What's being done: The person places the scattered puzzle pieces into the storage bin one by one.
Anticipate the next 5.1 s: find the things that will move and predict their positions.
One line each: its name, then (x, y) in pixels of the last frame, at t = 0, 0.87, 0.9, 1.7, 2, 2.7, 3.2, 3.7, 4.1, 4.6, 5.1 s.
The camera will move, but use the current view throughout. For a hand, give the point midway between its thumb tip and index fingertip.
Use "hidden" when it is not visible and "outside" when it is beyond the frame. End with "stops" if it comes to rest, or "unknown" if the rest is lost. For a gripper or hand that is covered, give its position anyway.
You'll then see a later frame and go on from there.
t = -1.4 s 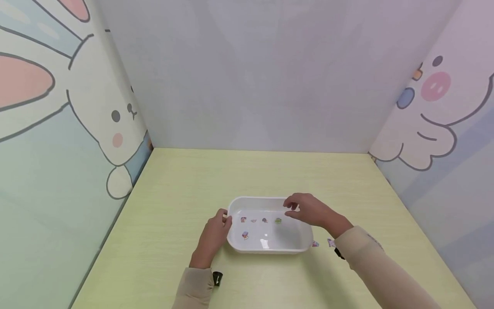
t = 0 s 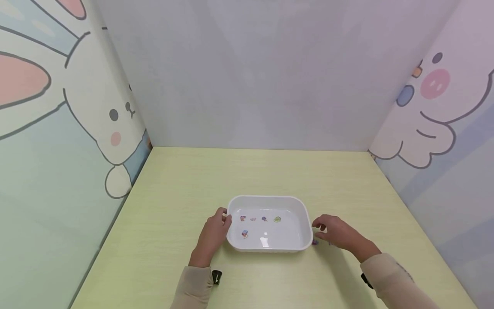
small pink and purple puzzle piece: (315, 243) (315, 240) (315, 240) (316, 239) (317, 240) (320, 235) (324, 224) (319, 217) (314, 215) (303, 212) (291, 212)
right hand: (316, 235) (315, 248) (315, 248) (315, 247) (315, 247) (320, 241) (321, 230) (316, 223) (312, 220) (301, 219) (289, 219)

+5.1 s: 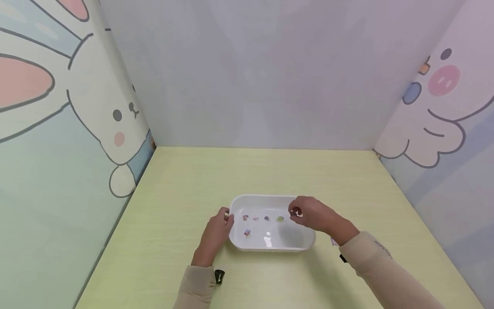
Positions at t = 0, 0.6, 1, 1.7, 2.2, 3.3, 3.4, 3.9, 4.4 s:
small pink and purple puzzle piece: (295, 213) (281, 216) (272, 219) (261, 227) (259, 231) (256, 232) (257, 232) stops
right hand: (293, 220) (280, 223) (271, 226) (262, 235) (261, 237) (259, 237) (259, 236) (261, 230) (269, 222)

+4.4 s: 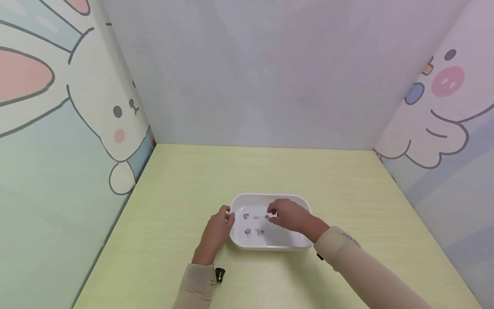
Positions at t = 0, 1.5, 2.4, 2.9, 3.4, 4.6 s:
right hand: (270, 221) (341, 233) (342, 247) (341, 247) (341, 247) (341, 242)

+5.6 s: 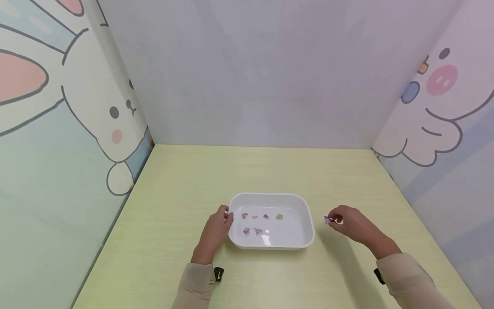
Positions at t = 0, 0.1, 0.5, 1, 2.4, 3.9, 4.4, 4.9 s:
purple triangular puzzle piece: (328, 220) (326, 219) (316, 214) (304, 213) (278, 222) (272, 230) stops
right hand: (330, 226) (328, 224) (319, 219) (307, 218) (279, 227) (276, 233) (277, 233) (273, 230)

